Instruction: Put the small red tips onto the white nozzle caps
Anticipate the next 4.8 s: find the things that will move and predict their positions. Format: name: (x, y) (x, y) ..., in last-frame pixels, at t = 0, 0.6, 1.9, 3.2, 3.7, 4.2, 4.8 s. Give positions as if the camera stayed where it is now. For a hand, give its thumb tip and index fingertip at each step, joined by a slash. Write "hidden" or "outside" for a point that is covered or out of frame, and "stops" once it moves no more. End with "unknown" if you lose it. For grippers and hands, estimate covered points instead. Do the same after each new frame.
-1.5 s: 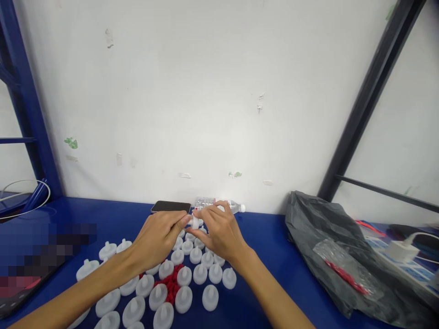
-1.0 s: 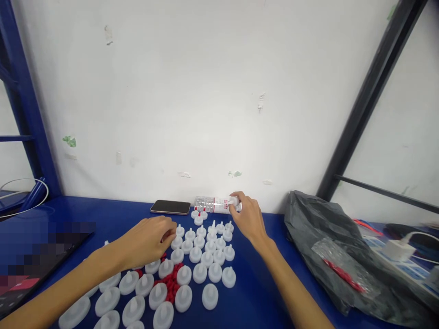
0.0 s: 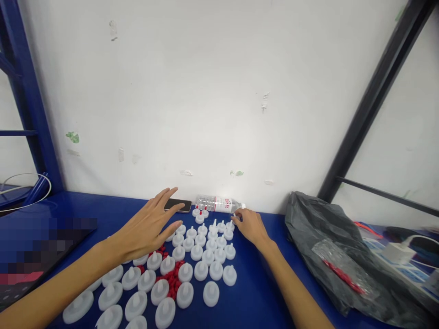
white nozzle cap: (200, 219) (200, 219) (189, 224) (224, 217) hidden hidden hidden
white nozzle cap: (204, 214) (204, 214) (204, 214) (204, 214) (204, 214) (204, 213) (180, 209)
left hand: (180, 223)/(184, 205) (180, 231)/(177, 199) (180, 220)/(183, 224) (171, 235)/(167, 245) (175, 228)/(171, 240) (180, 226)/(186, 221) (186, 212)/(182, 207)
right hand: (230, 218)/(233, 212) (205, 217)/(202, 211) (185, 229)/(180, 202) (227, 213)/(224, 216) (205, 211)/(206, 212) (207, 210)/(201, 210) (196, 222)/(188, 201)

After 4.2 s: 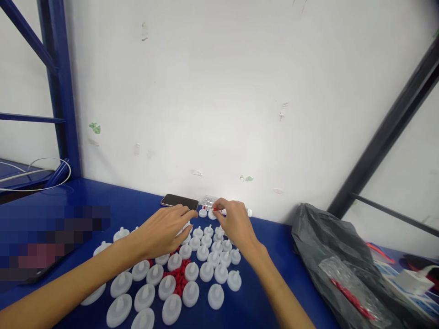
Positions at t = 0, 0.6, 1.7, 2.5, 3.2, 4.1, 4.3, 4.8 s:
white nozzle cap: hidden hidden (231, 222) (231, 222) hidden (215, 222) (215, 227) hidden
white nozzle cap: (212, 215) (191, 208) (251, 201) (254, 237) (248, 242) stops
left hand: (190, 225)/(195, 221) (197, 212)/(193, 206) (190, 204)/(169, 216) (172, 231)/(173, 241) (176, 223)/(177, 233) (176, 224)/(175, 233) stops
right hand: (215, 212)/(210, 211) (206, 222)/(200, 201) (247, 200)/(245, 196) (249, 233)/(253, 235) (199, 213)/(204, 206) (205, 220)/(208, 213) (208, 220)/(211, 213) (197, 214)/(193, 212)

